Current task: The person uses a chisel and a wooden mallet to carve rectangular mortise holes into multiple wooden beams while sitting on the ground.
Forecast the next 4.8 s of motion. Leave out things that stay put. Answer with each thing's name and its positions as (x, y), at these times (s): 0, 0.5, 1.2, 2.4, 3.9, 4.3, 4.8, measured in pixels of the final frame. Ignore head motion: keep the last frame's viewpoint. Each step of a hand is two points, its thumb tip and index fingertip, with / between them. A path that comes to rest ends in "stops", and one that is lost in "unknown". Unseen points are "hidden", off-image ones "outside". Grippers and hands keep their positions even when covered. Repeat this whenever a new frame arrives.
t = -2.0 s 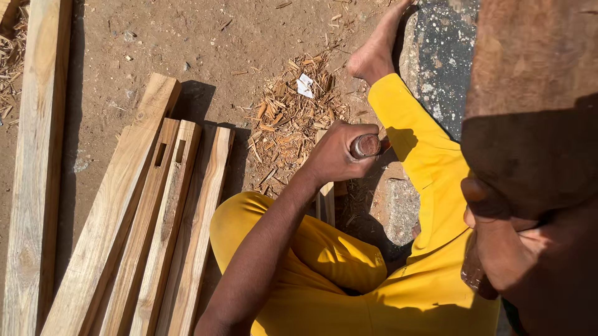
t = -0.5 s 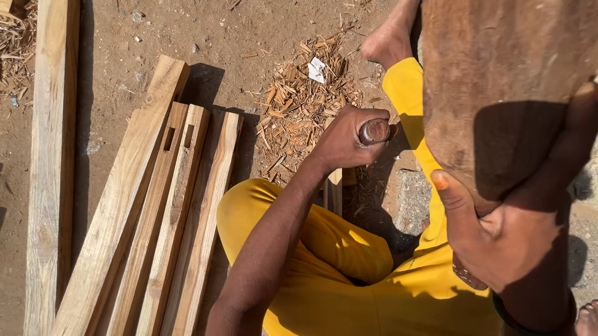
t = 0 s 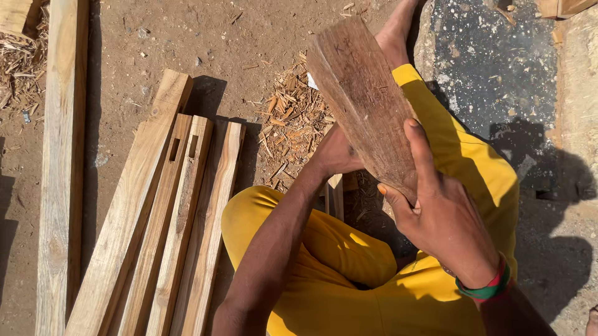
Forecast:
wooden mallet: (372, 117) (543, 146) (483, 130) (381, 125) (475, 139) (511, 169) (518, 146)
chisel with round wooden handle: (346, 118) (320, 93) (363, 144) hidden (377, 185) (375, 179) (372, 162)
left hand: (380, 154)/(376, 128) (370, 91)/(351, 110) (382, 151)/(377, 141) (383, 174)/(384, 142) (393, 199)/(403, 177) (387, 196)/(400, 173) (378, 176)/(381, 159)
right hand: (401, 190)/(438, 108) (487, 205)/(493, 220) (448, 232)/(507, 195) (396, 209)/(445, 146) (429, 230)/(520, 179) (427, 245)/(506, 200) (404, 219)/(471, 163)

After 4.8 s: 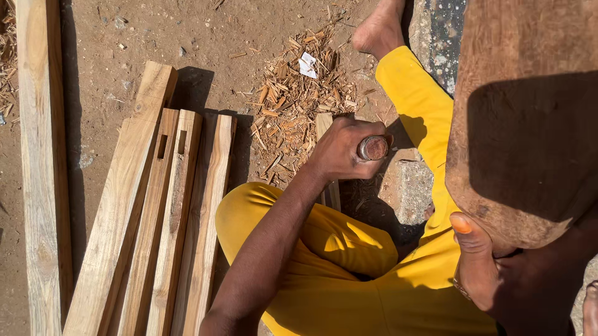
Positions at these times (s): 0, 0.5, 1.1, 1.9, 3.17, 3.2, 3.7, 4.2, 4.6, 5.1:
wooden mallet: (525, 126) (485, 120) (446, 134) (425, 176) (366, 110) (359, 117) (497, 129) (464, 132) (418, 130) (501, 125)
chisel with round wooden handle: (370, 148) (353, 136) (338, 126) (347, 157) hidden hidden (341, 130) (360, 146) (370, 168) (371, 151)
left hand: (377, 163)/(379, 144) (372, 129)/(358, 129) (365, 123)/(346, 131) (392, 203)/(404, 176) (373, 160)/(373, 130) (373, 162)/(373, 127) (367, 125)/(346, 131) (376, 150)/(371, 138) (387, 177)/(395, 148) (378, 158)/(382, 141)
right hand: (405, 207)/(476, 147) (443, 212)/(507, 139) (435, 227)/(486, 162) (413, 244)/(483, 205) (390, 199)/(442, 138) (383, 200)/(427, 141) (451, 217)/(545, 145) (428, 238)/(495, 180) (410, 230)/(480, 177) (449, 217)/(543, 162)

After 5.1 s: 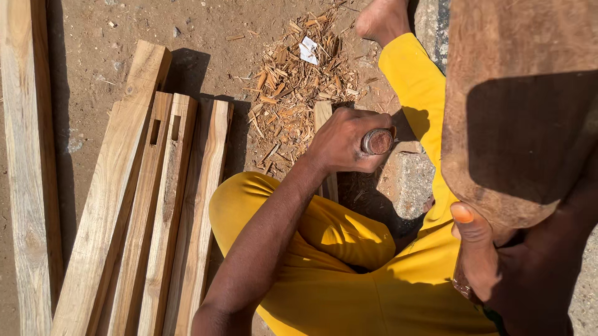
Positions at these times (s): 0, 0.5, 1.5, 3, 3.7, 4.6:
wooden mallet: (519, 117) (524, 130) (481, 101) (376, 144) (372, 156) (376, 152)
chisel with round wooden handle: (374, 143) (372, 134) (342, 99) (284, 87) (302, 86) (356, 77)
left hand: (380, 150)/(385, 132) (381, 145)/(380, 132) (376, 84)/(350, 104) (328, 62)/(317, 86) (340, 67)/(323, 89) (387, 60)/(360, 65)
right hand: (457, 213)/(561, 157) (421, 206)/(538, 137) (446, 194)/(500, 140) (386, 208)/(392, 216) (392, 211)/(386, 216) (387, 208)/(403, 207)

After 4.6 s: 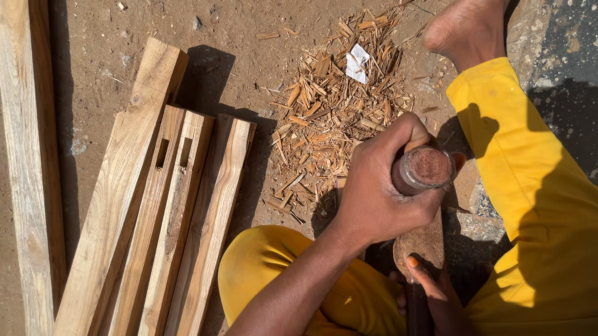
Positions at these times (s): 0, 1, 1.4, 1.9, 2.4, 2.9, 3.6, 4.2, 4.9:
wooden mallet: (420, 243) (409, 135) (408, 208) (396, 197) (396, 197) (406, 235) (411, 237) stops
chisel with round wooden handle: (418, 173) (324, 97) (361, 138) (302, 124) (342, 130) (382, 145) (383, 144) (386, 145) (392, 149)
left hand: (470, 166)/(427, 155) (368, 74)/(352, 93) (406, 132)/(375, 161) (346, 98)/(336, 128) (388, 117)/(364, 153) (431, 142)/(410, 162) (429, 141)/(401, 164) (432, 144)/(409, 162) (437, 148)/(411, 169)
right hand: (413, 265)/(431, 258) (386, 247)/(386, 222) (395, 282)/(446, 234) (383, 232)/(384, 227) (407, 227)/(433, 186) (401, 274)/(454, 239) stops

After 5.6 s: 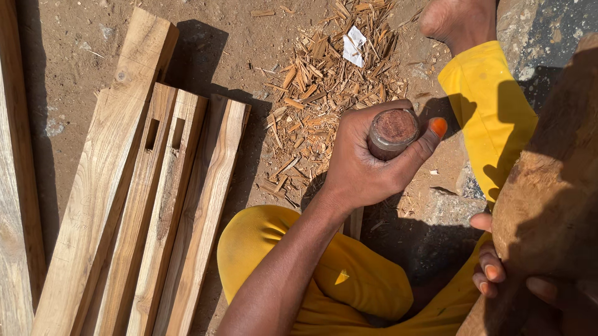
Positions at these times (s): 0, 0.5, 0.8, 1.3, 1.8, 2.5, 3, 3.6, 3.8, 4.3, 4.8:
wooden mallet: (549, 196) (527, 157) (536, 171) (545, 184) (547, 190) (539, 189) outside hidden hidden hidden hidden
chisel with round wooden handle: (391, 135) (392, 127) (391, 126) (393, 125) (394, 125) (400, 129) (434, 146) (418, 167) (420, 187) (431, 208) (411, 195)
left hand: (439, 139)/(415, 156) (432, 129)/(423, 134) (433, 126)/(419, 140) (433, 128)/(417, 144) (436, 127)/(418, 143) (438, 134)/(434, 134) (458, 151)/(443, 158) (436, 179)/(431, 176) (449, 197)/(449, 189) (452, 222)/(445, 206) (430, 200)/(423, 197)
right hand: (507, 277)/(471, 224) (505, 237)/(498, 209) (505, 236)/(507, 204) (515, 249)/(522, 216) (517, 250)/(524, 220) (507, 245)/(523, 210) (494, 218)/(548, 149) (488, 215)/(562, 111) (511, 250)/outside (545, 318)/outside (534, 325)/outside

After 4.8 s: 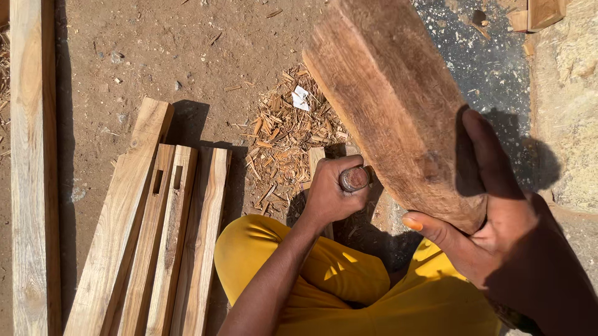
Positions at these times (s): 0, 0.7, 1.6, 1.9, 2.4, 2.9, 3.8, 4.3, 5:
wooden mallet: (402, 117) (333, 161) (381, 217) (386, 226) (384, 222) (376, 210) (331, 120) (331, 149) (402, 169)
chisel with round wooden handle: (352, 180) hidden (310, 139) (315, 145) (318, 147) (327, 148) hidden hidden (357, 192)
left hand: (365, 181)/(361, 180) (367, 195)/(360, 169) (340, 124)/(325, 145) (348, 128)/(331, 150) (351, 131)/(334, 153) (355, 138)/(332, 157) (366, 163)/(363, 150) (368, 179)/(360, 155) (372, 190)/(355, 192)
right hand: (414, 217)/(456, 121) (358, 228)/(371, 154) (376, 242)/(389, 232) (381, 252)/(394, 242) (385, 250)/(394, 229) (376, 235)/(389, 218) (389, 190)/(410, 92) (384, 226)/(395, 150) (389, 228)/(426, 178)

